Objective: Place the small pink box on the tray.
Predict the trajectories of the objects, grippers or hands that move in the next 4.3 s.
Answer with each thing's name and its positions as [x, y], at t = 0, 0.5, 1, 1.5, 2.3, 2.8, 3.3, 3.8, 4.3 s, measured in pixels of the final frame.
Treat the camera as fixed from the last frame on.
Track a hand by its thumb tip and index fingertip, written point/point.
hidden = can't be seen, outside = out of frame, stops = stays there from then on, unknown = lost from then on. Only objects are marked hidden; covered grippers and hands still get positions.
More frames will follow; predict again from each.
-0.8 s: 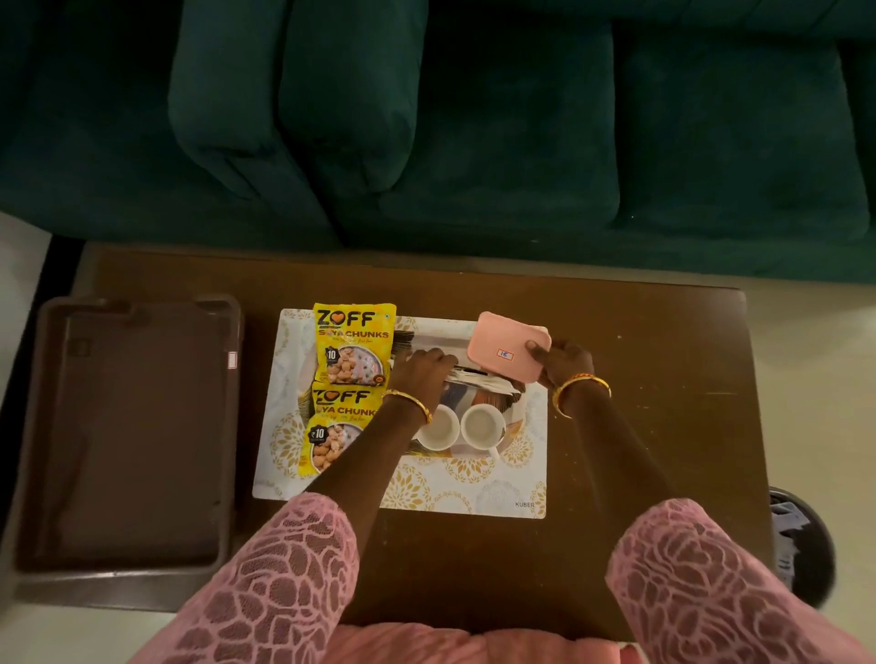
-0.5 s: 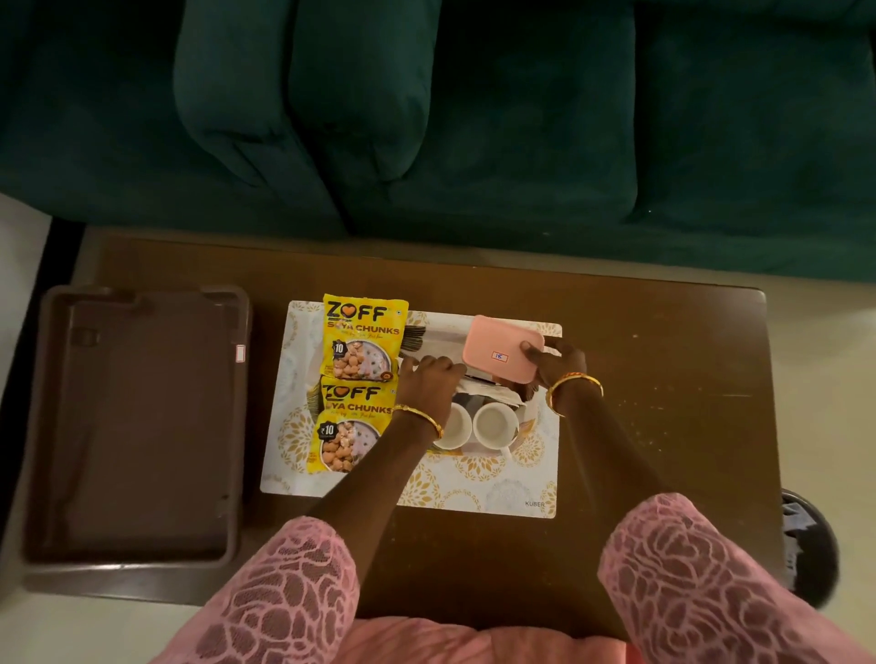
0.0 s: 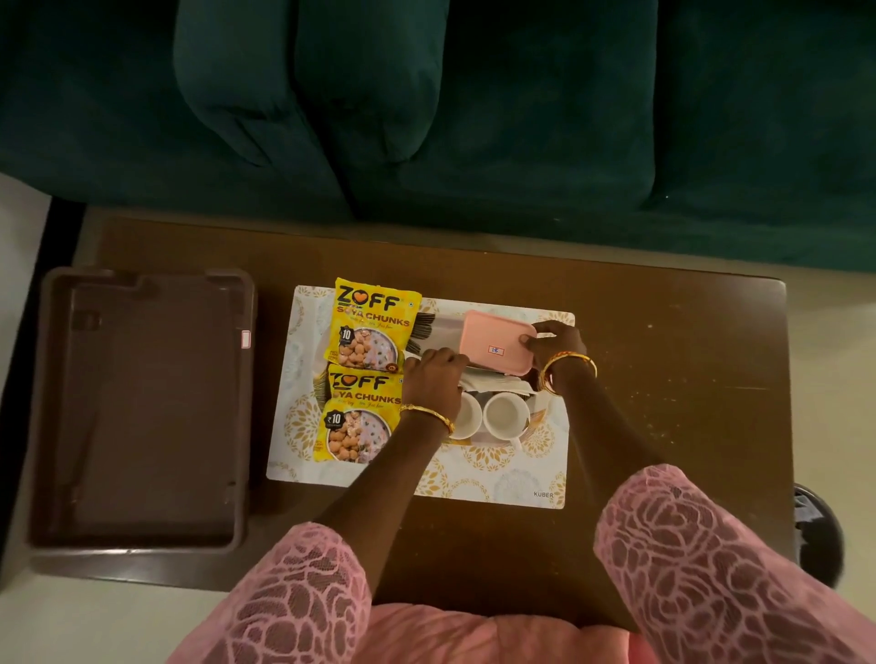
small pink box: [497, 342] [497, 348] [492, 346] [498, 341] [525, 345] [493, 346] [493, 348] stops
left hand: [452, 382]/[463, 356] [454, 385]/[461, 358] [454, 383]/[451, 355] [455, 381]/[452, 353] [451, 375]/[451, 352] [450, 383]/[448, 356] [448, 387]/[448, 355] [449, 391]/[445, 356] [446, 404]/[439, 374]
right hand: [517, 336]/[525, 331] [523, 341]/[532, 336] [521, 344]/[528, 334] [538, 338]/[533, 326] [562, 352]/[559, 339] [532, 349]/[525, 332] [537, 343]/[526, 325] [532, 353]/[538, 336] [514, 392]/[520, 371]

